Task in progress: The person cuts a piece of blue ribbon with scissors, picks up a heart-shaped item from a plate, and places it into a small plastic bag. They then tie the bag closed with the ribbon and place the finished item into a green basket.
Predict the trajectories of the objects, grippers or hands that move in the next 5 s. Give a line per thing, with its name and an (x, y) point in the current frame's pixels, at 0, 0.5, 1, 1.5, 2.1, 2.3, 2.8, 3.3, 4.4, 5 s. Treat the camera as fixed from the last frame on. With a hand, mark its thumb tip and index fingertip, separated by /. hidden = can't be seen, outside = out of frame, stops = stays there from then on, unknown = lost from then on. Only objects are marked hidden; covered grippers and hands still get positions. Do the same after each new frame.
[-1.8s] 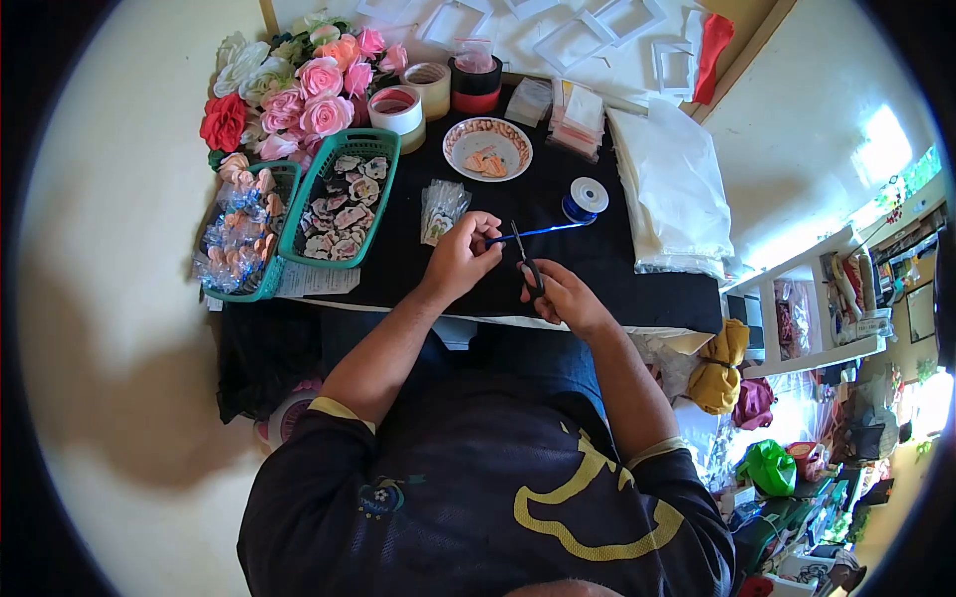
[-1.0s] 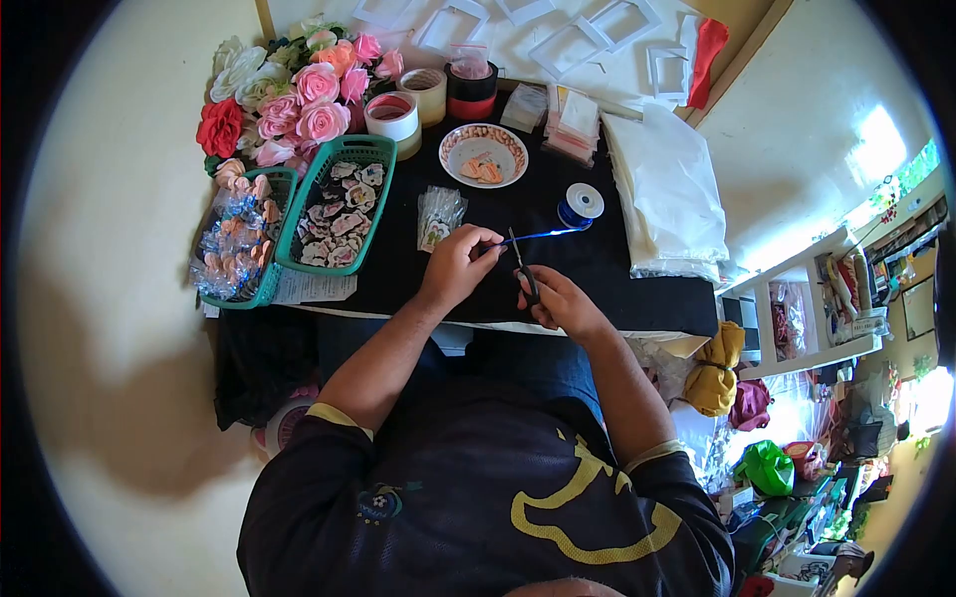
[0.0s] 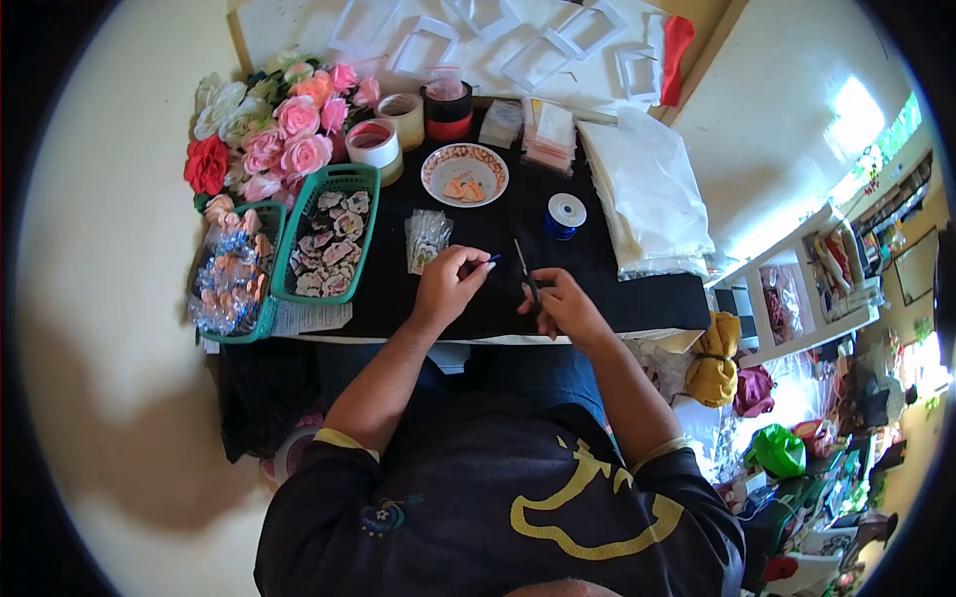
black-handled scissors: (529, 278) (616, 275) stops
piece of blue ribbon: (490, 260) (494, 262) (479, 257) (518, 247) (525, 248) hidden hidden hidden hidden hidden
peach heart-shaped tag: (459, 188) (459, 188) (459, 188) (459, 191) (459, 194) (467, 183) (511, 235) (500, 260) stops
left hand: (489, 267)/(486, 258) (493, 271)/(488, 254) (490, 271)/(481, 246) (485, 181)/(478, 164) (458, 192)/(446, 179) (471, 174)/(458, 169) (508, 225)/(505, 227) (493, 252)/(493, 255) stops
right hand: (536, 289)/(533, 285) (613, 290)/(624, 284) (487, 259)/(494, 260) (527, 234)/(527, 239) (527, 231)/(524, 233) (527, 233)/(520, 228) (514, 246)/(512, 248) (509, 251)/(499, 248) stops

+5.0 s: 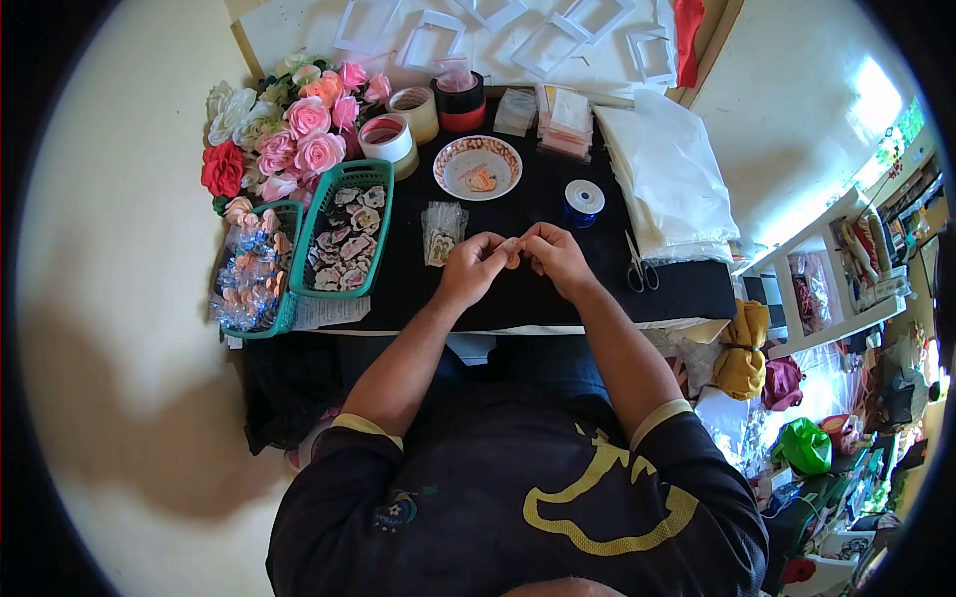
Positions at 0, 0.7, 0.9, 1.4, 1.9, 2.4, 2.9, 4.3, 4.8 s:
right hand: (522, 240)/(518, 244) (520, 241)/(517, 245) (530, 237)/(518, 241) (529, 238)/(520, 239) (524, 243)/(516, 243) (520, 245)/(517, 247) (527, 241)/(515, 239) (522, 241)/(520, 243) (519, 218)/(517, 225)

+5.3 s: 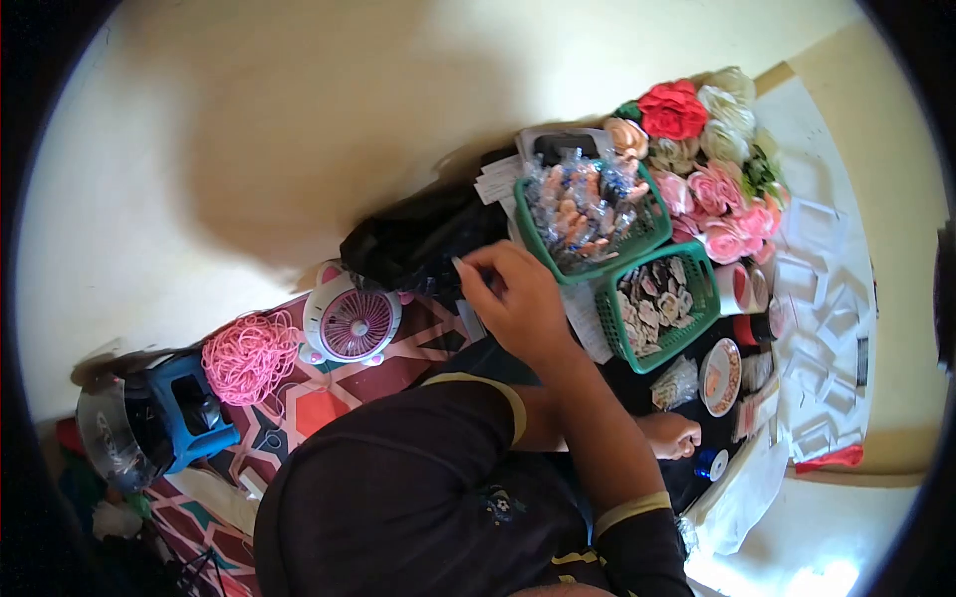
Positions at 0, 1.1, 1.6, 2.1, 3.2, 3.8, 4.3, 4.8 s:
right hand: (467, 273)/(474, 269) (580, 360)/(588, 334) (704, 474)/(708, 475) (688, 471)/(697, 467) (688, 466)/(699, 460) stops

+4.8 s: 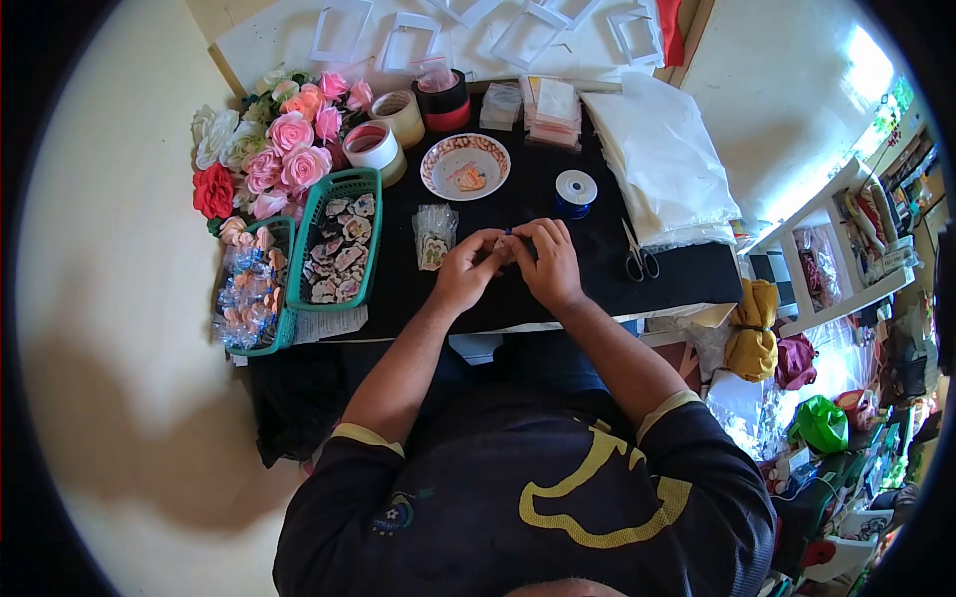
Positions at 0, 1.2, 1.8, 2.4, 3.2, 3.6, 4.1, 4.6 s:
piece of blue ribbon: (508, 233) (508, 240) (507, 241) (498, 234) (496, 237) (496, 231) (491, 232) (486, 234)
left hand: (504, 250)/(507, 235) (499, 245)/(505, 239) (497, 243)/(504, 241) (492, 236)/(497, 235) (490, 236)/(493, 230) (491, 235)/(492, 227) (502, 241)/(488, 222) (490, 237)/(498, 234)
right hand: (514, 242)/(517, 233) (507, 256)/(516, 250) (508, 261)/(519, 252) (503, 257)/(509, 247) (498, 262)/(507, 253) (504, 249)/(510, 243) stops

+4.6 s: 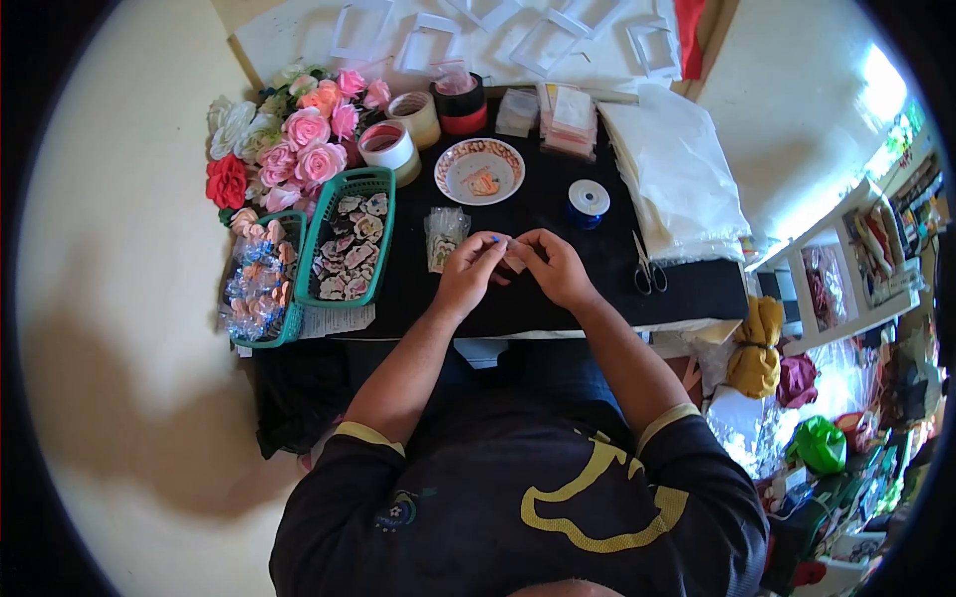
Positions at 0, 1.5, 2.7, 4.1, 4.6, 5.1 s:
piece of blue ribbon: (497, 240) (516, 238) (496, 320) (501, 329) (498, 332) (494, 341)
peach heart-shaped tag: (514, 260) (536, 254) (525, 325) (534, 329) (532, 339) (527, 355)
small filled plastic bag: (444, 240) (445, 238) (489, 327) (500, 338) (498, 346) (493, 356)
left hand: (501, 243)/(509, 240) (446, 235)/(435, 226) (474, 319)/(486, 301) (484, 335)/(491, 318) (484, 336)/(489, 323) (483, 335)/(484, 327)
right hand: (517, 249)/(518, 246) (527, 239)/(527, 236) (517, 319)/(517, 308) (516, 325)/(519, 322) (511, 339)/(516, 331) (499, 356)/(512, 346)

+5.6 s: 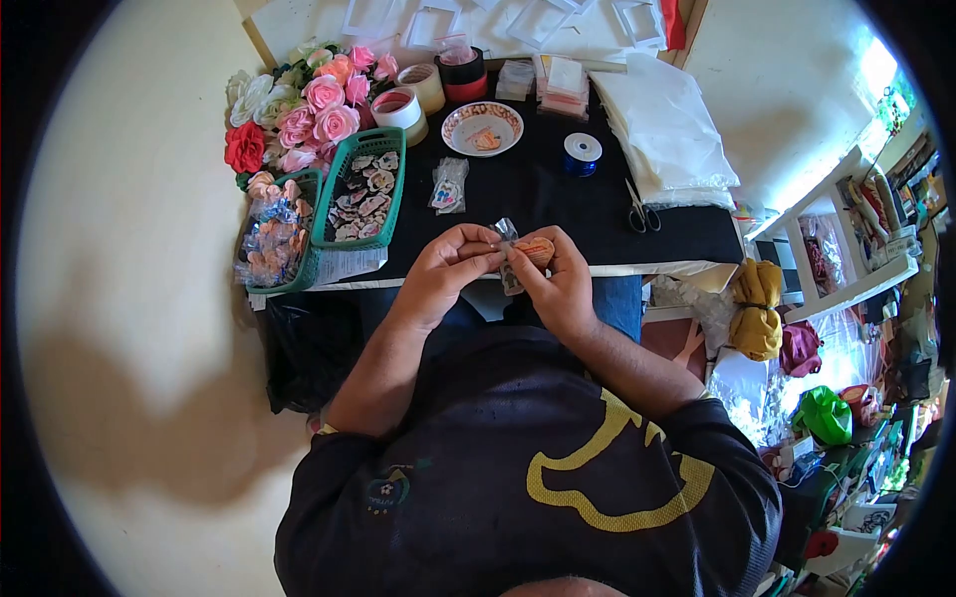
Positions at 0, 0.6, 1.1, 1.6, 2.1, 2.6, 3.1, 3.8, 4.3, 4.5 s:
peach heart-shaped tag: (535, 251) (531, 249) (539, 247) (540, 252) (538, 260) (538, 266) (528, 268) (519, 273) stops
small filled plastic bag: (509, 258) (504, 259) (513, 255) (512, 260) (504, 258) (501, 262) (495, 260) (490, 271) (488, 268) (487, 264)
left hand: (490, 254)/(498, 235) (482, 240)/(497, 236) (494, 261)/(508, 235) (490, 249)/(504, 236) (485, 243)/(498, 244) (480, 246)/(495, 252) (477, 256)/(489, 249) (480, 262)/(493, 264) (478, 259)/(482, 252) (476, 258)/(479, 255)
right hand: (511, 255)/(519, 252) (507, 253)/(513, 249) (514, 248)/(517, 245) (514, 254)/(519, 249) (508, 261)/(513, 256) (508, 264)/(518, 262) (500, 267)/(507, 262) (492, 276)/(498, 267) stops

